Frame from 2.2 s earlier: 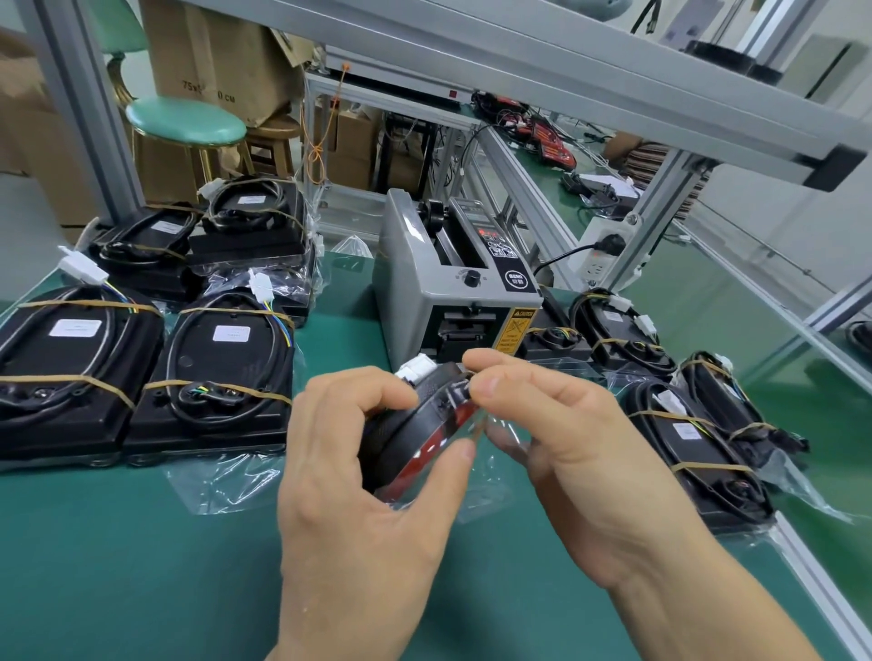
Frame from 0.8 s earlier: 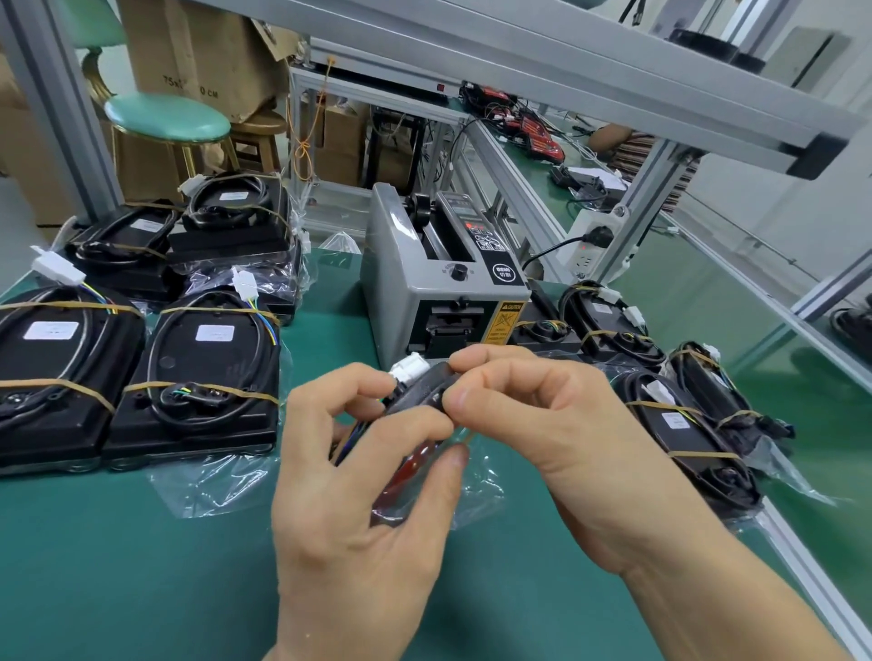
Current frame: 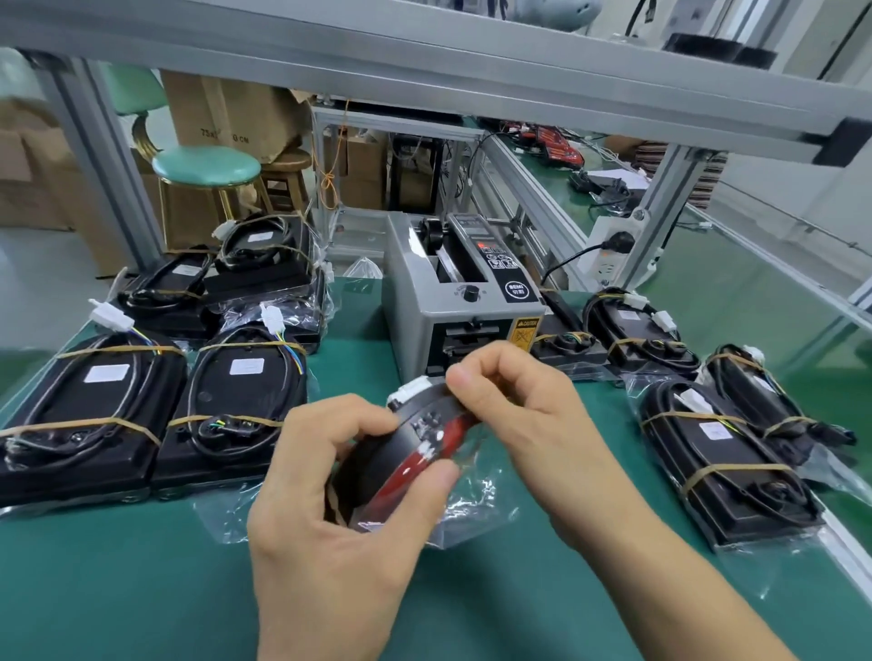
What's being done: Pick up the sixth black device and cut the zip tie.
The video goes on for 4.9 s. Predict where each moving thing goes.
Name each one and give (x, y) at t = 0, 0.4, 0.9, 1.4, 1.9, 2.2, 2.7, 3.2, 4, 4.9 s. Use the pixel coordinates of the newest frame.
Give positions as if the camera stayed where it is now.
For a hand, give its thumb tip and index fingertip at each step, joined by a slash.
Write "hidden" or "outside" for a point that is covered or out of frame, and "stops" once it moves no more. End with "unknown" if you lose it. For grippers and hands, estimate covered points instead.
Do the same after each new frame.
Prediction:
black and red device bundled with cable, plastic bag and rubber bands: (406, 457) (410, 461) (414, 480) (405, 479) (418, 489) (411, 505) (421, 509) (418, 492) (404, 485) (402, 501)
small piece of black tape: hidden hidden hidden hidden hidden hidden hidden hidden (430, 439) (414, 498)
left hand: (456, 467)/(409, 420) (441, 476)/(419, 407) (452, 503)/(419, 439) (456, 502)/(406, 451) (341, 498)/(346, 403) (382, 514)/(384, 516) (403, 545)/(407, 453) (396, 529)/(367, 478) (420, 528)/(404, 502) (432, 549)/(434, 538)
right hand: (447, 368)/(452, 398) (463, 426)/(438, 404) (450, 473)/(445, 462) (448, 490)/(432, 443) (430, 546)/(418, 451) (420, 543)/(407, 448) (438, 489)/(429, 433) (477, 341)/(481, 346) (428, 441)/(438, 459) (410, 496)/(414, 507)

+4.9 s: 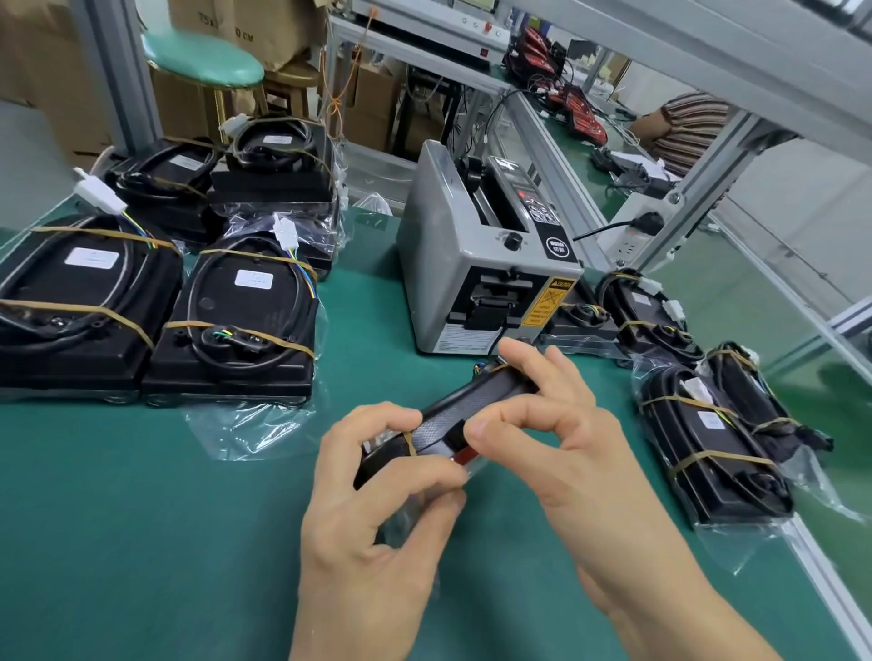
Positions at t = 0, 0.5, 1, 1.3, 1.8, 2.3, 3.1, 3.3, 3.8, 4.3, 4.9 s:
black and red device bundled with cable, plastic bag and rubber bands: (439, 439) (447, 439) (444, 441) (453, 443) (468, 445) (471, 414) (465, 421) (459, 421) (450, 417) (433, 433) (457, 428)
left hand: (456, 491)/(472, 479) (469, 498)/(439, 443) (469, 490)/(466, 441) (470, 493)/(470, 453) (471, 498)/(470, 448) (476, 493)/(463, 426) (420, 438)/(415, 372) (392, 406)/(418, 372) (398, 458)/(392, 383) (384, 385)/(378, 367) (373, 484)/(383, 387)
right hand: (452, 434)/(456, 445) (465, 437)/(461, 445) (466, 441)/(457, 442) (474, 450)/(474, 446) (487, 422)/(510, 407) (519, 408)/(529, 389) (488, 428)/(448, 364) (446, 450)/(425, 377) (437, 441)/(418, 363) (432, 456)/(420, 391) (533, 311)/(524, 330)

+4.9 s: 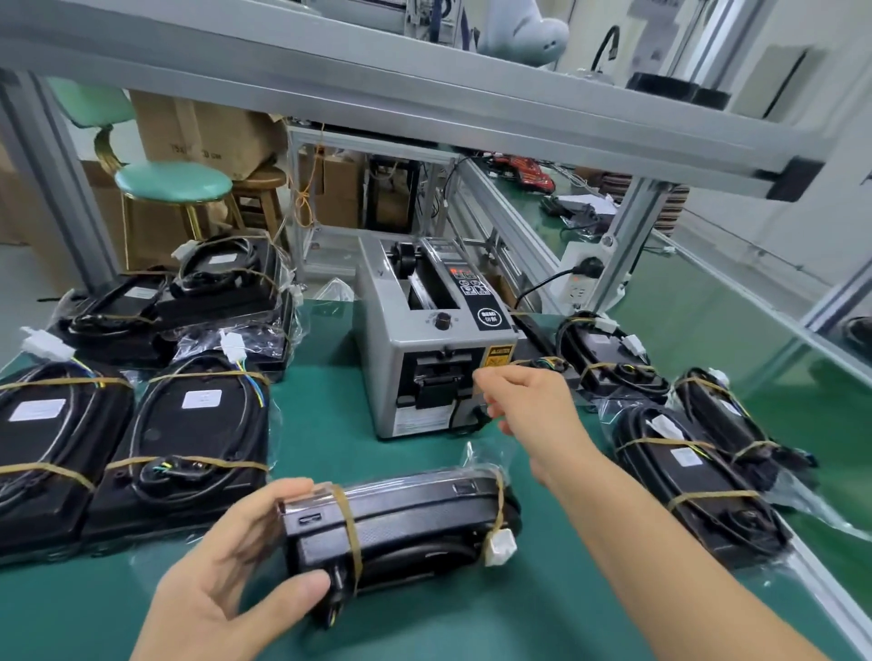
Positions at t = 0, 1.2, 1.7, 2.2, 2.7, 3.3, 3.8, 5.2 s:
black and red device bundled with cable, plastic bag and rubber bands: (402, 529) (360, 550) (363, 543) (381, 539) (375, 546) (375, 551) (379, 547) (386, 554)
left hand: (316, 611)/(319, 500) (372, 595)/(383, 490) (410, 549)/(376, 547) (432, 563)/(410, 515) (420, 586)/(419, 496) (429, 581)/(440, 476) (416, 580)/(422, 517) (416, 559)/(446, 517)
right hand: (477, 382)/(473, 403) (463, 384)/(457, 401) (451, 367)/(456, 376) (439, 468)/(433, 481) (438, 484)/(438, 487) (431, 497)/(432, 499) (438, 487)/(438, 490) (444, 494)/(451, 481)

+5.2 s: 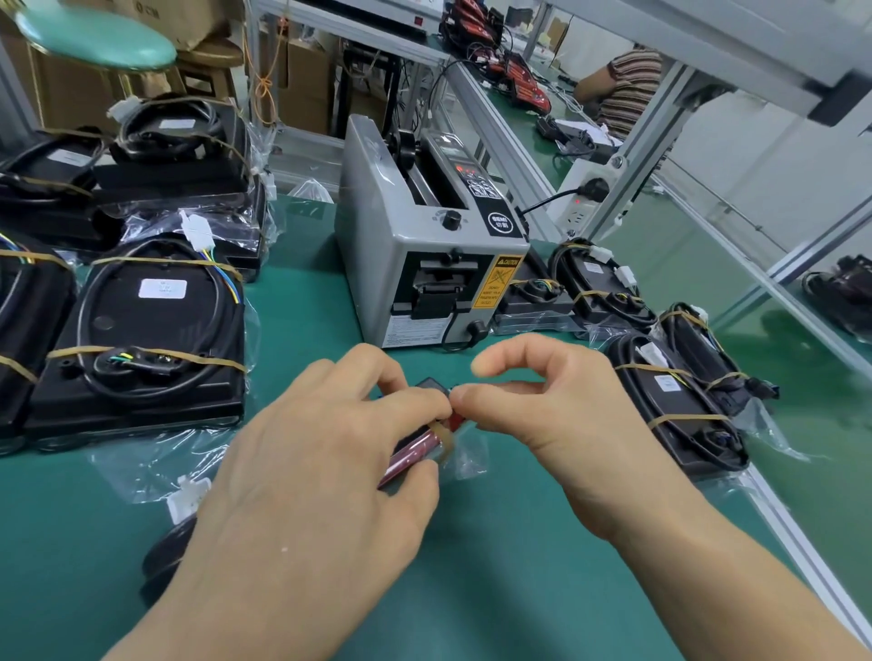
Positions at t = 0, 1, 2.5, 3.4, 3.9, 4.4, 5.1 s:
black and red device bundled with cable, plastic bag and rubber bands: (395, 452) (432, 449) (362, 428) (356, 395) (357, 397) (364, 404) (381, 411)
small piece of black tape: hidden hidden hidden (394, 352) (391, 360) (392, 372) hidden
left hand: (436, 456)/(463, 418) (458, 462)/(455, 305) (381, 458)/(354, 387) (408, 404)/(362, 354) (420, 402)/(366, 372) (420, 409)/(387, 383) (438, 408)/(420, 375)
right hand: (455, 397)/(464, 384) (454, 487)/(468, 368) (450, 278)/(454, 284) (387, 354)/(391, 365) (396, 358)/(403, 375) (392, 364)/(403, 388) (398, 389)/(408, 395)

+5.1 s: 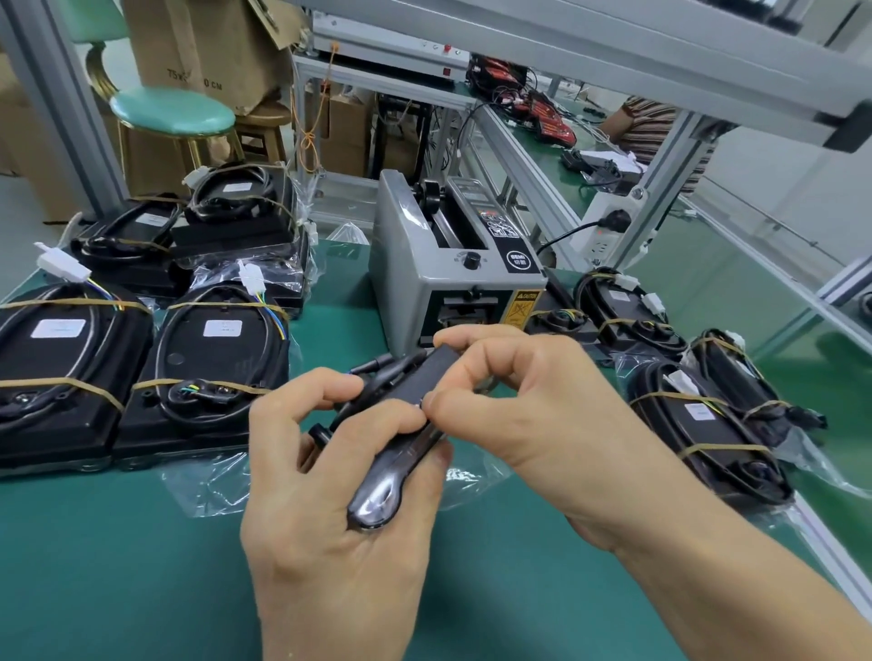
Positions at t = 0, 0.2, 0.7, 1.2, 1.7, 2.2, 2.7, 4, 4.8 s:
black and red device bundled with cable, plastic bag and rubber bands: (403, 436) (398, 433) (395, 456) (430, 451) (419, 450) (423, 444) (417, 446) (374, 442) (374, 441)
left hand: (452, 434)/(435, 405) (453, 443)/(440, 425) (344, 461)/(315, 416) (371, 452)/(370, 454) (378, 473)/(362, 377) (378, 471)/(370, 395) (368, 460)/(357, 392) (416, 461)/(362, 424) (414, 460)/(370, 415)
right hand: (419, 417)/(427, 422) (413, 384)/(424, 342) (426, 489)/(426, 383) (437, 479)/(436, 383) (436, 481)/(420, 385) (479, 313)/(484, 314) (467, 309)/(483, 320) (384, 413)/(376, 421) (389, 415)/(383, 430)

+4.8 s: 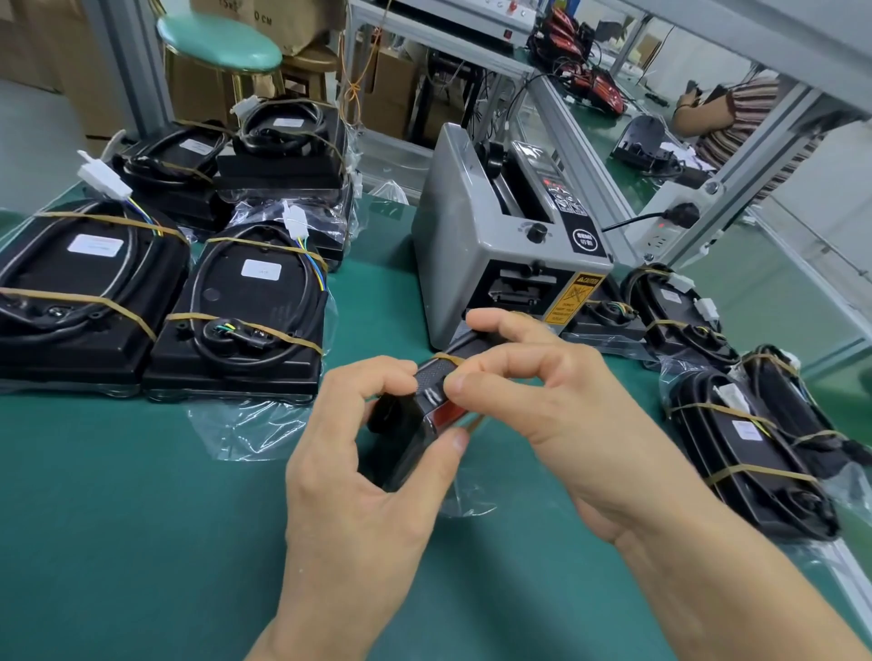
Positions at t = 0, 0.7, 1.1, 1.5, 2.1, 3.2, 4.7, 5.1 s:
black and red device bundled with cable, plastic bag and rubber bands: (425, 412) (429, 417) (448, 416) (463, 410) (488, 400) (484, 436) (453, 404) (452, 404)
left hand: (466, 438)/(424, 384) (464, 434)/(455, 408) (457, 436)/(432, 425) (469, 444)/(461, 376) (421, 441)/(447, 397) (474, 407)/(487, 391) (483, 453)/(469, 400) (507, 423)/(486, 367)
right hand: (442, 387)/(437, 401) (441, 398)/(445, 412) (432, 393)/(454, 350) (466, 376)/(475, 329) (535, 458)/(566, 362) (499, 496)/(554, 351) (526, 282)/(530, 289) (535, 287)/(559, 301)

